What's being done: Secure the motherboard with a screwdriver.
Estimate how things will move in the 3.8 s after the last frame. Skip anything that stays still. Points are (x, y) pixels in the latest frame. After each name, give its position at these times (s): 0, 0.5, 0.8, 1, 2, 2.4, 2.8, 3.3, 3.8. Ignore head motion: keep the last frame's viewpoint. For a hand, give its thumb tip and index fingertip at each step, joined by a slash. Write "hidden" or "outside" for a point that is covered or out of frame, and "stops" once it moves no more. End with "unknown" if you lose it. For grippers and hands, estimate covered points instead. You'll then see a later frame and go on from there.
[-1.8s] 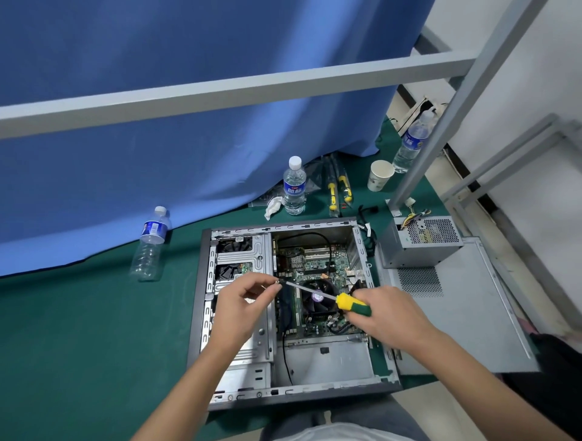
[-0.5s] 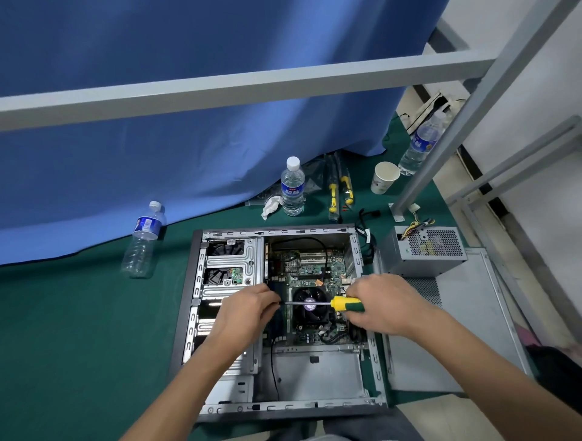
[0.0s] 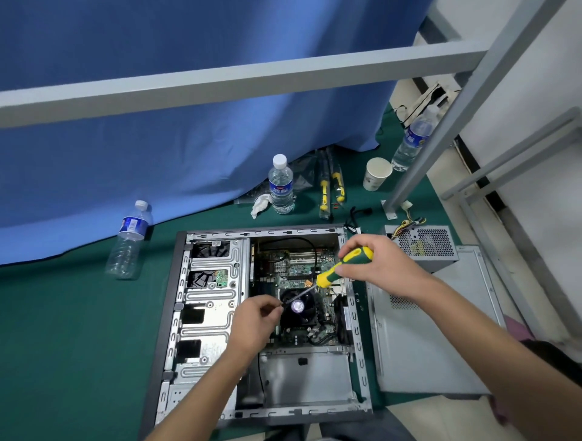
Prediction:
yellow and green screwdriver: (325, 279) (322, 257) (312, 253) (304, 252) (290, 251) (288, 252) (285, 256) (278, 258) (270, 261)
small silver screw: (281, 305) (287, 280) (284, 275) (279, 276) hidden hidden hidden hidden hidden
left hand: (280, 307)/(282, 305) (286, 285)/(285, 281) (282, 279)/(282, 274) (277, 280)/(278, 275) (275, 278)/(274, 282) (276, 277)/(272, 281) (277, 280)/(272, 284) (275, 306)/(281, 285) (234, 286)/(231, 263)
right hand: (333, 269)/(339, 259) (326, 246)/(335, 241) (313, 247)/(319, 242) (300, 249)/(305, 242) (286, 252)/(289, 244) (284, 252)/(287, 244) (286, 259)/(282, 250) (274, 247)/(280, 246) (262, 244)/(271, 242)

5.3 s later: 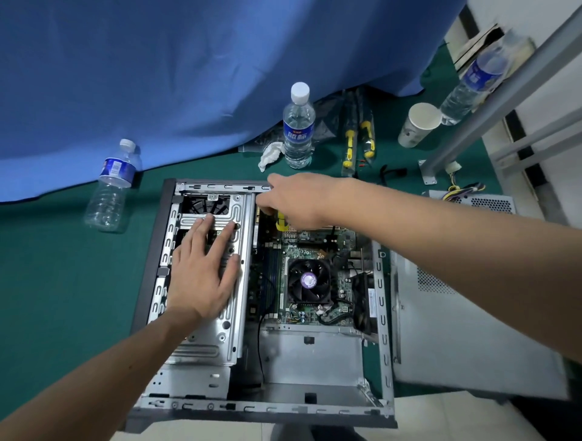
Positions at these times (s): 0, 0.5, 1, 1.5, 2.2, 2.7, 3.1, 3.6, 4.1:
right hand: (288, 207)/(277, 204) (288, 204)/(278, 208) (288, 209)/(278, 212) (280, 215)/(276, 211) (273, 213)/(281, 215) (271, 207)/(287, 218) (293, 213)/(283, 215) (289, 221)/(272, 217) (296, 206)/(281, 208)

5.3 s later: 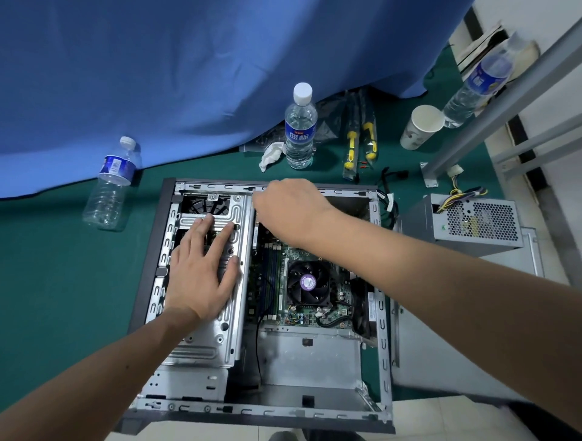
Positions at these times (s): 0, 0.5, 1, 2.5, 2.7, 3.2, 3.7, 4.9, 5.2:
yellow and green screwdriver: hidden (282, 233) (288, 233) (424, 277) (416, 305) (400, 297) (380, 319) (434, 281) (398, 269)
left hand: (233, 257)/(228, 225) (232, 257)/(227, 225) (232, 256)/(228, 224) (247, 254)/(230, 224) (263, 265)/(236, 232) (260, 267)/(236, 232) (259, 268)/(236, 232) (257, 268)/(236, 233) (289, 267)/(286, 239)
right hand: (274, 202)/(266, 205) (294, 216)/(277, 212) (280, 215)/(293, 208) (404, 290)/(406, 307) (400, 317)/(402, 324) (390, 313)/(389, 311) (378, 339)/(372, 334) (408, 281)/(407, 284) (365, 276)/(363, 280)

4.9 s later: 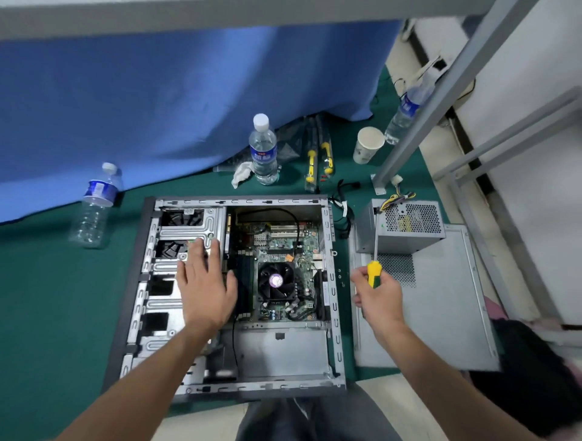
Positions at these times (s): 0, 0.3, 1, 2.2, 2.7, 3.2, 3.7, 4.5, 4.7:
yellow and green screwdriver: (375, 268) (337, 257) (282, 259) (305, 263) (305, 271) (290, 275) (295, 264) (306, 222) (301, 225)
small silver screw: hidden hidden (256, 267) (219, 250) (225, 264) (225, 269) (247, 283) hidden hidden
left hand: (229, 269)/(210, 240) (253, 262)/(250, 241) (249, 270)/(255, 264) (215, 256)/(217, 246) (217, 265)/(223, 260) (221, 269)/(225, 267) (243, 278)/(246, 277) (255, 245)/(268, 232) (253, 252)/(266, 238)
right hand: (355, 270)/(355, 273) (313, 265)/(313, 269) (259, 264)/(265, 285) (303, 271)/(321, 276) (308, 276)/(324, 280) (307, 289)/(297, 271) (316, 254)/(322, 240) (314, 222)/(324, 208) (308, 225)/(318, 211)

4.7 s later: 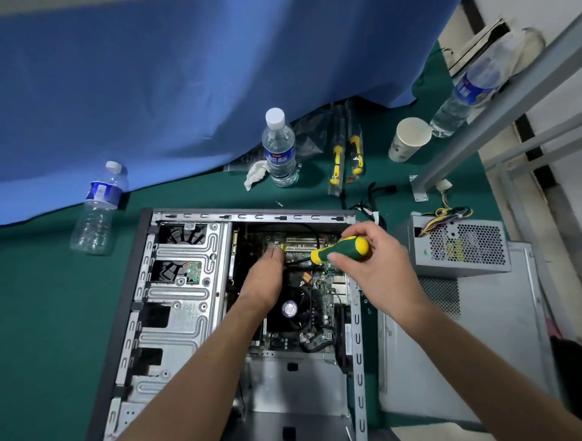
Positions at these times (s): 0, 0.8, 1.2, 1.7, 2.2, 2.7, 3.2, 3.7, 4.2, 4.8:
yellow and green screwdriver: (320, 256) (290, 239) (283, 239) (273, 232) (270, 230) (276, 234) (273, 233) (276, 236) (257, 233) (270, 252)
left hand: (264, 271)/(280, 254) (265, 247)/(272, 242) (268, 241)/(264, 236) (266, 243)/(263, 238) (266, 246)/(268, 239) (262, 244)/(259, 243) (263, 244)/(265, 239) (263, 248)/(261, 239) (269, 251)/(269, 243) (219, 272)/(235, 271)
right hand: (329, 256)/(342, 239) (291, 244)/(305, 227) (281, 248)/(290, 230) (274, 240)/(273, 217) (269, 236)/(266, 211) (280, 240)/(281, 219) (276, 242)/(280, 221) (280, 242)/(283, 220) (268, 234)/(257, 217) (253, 227)/(265, 212)

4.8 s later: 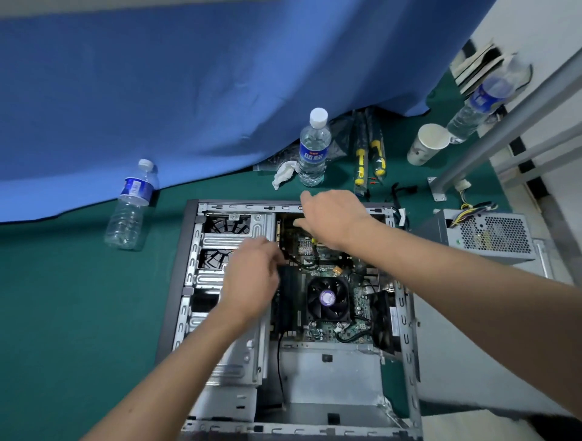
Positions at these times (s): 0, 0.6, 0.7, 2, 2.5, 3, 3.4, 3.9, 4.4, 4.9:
yellow and green screwdriver: (315, 240) (298, 223) hidden hidden hidden (304, 225) (303, 225) (314, 226) (301, 234) hidden
left hand: (267, 258)/(282, 258) (252, 256)/(248, 228) stops
right hand: (299, 216)/(310, 202) (308, 221)/(297, 205) (318, 221)/(299, 210) (297, 218)/(294, 207) (312, 226)/(302, 208) (321, 226)/(302, 211) (311, 222)/(308, 212) (324, 225)/(318, 215) (317, 229)/(303, 221) (309, 223)/(303, 217)

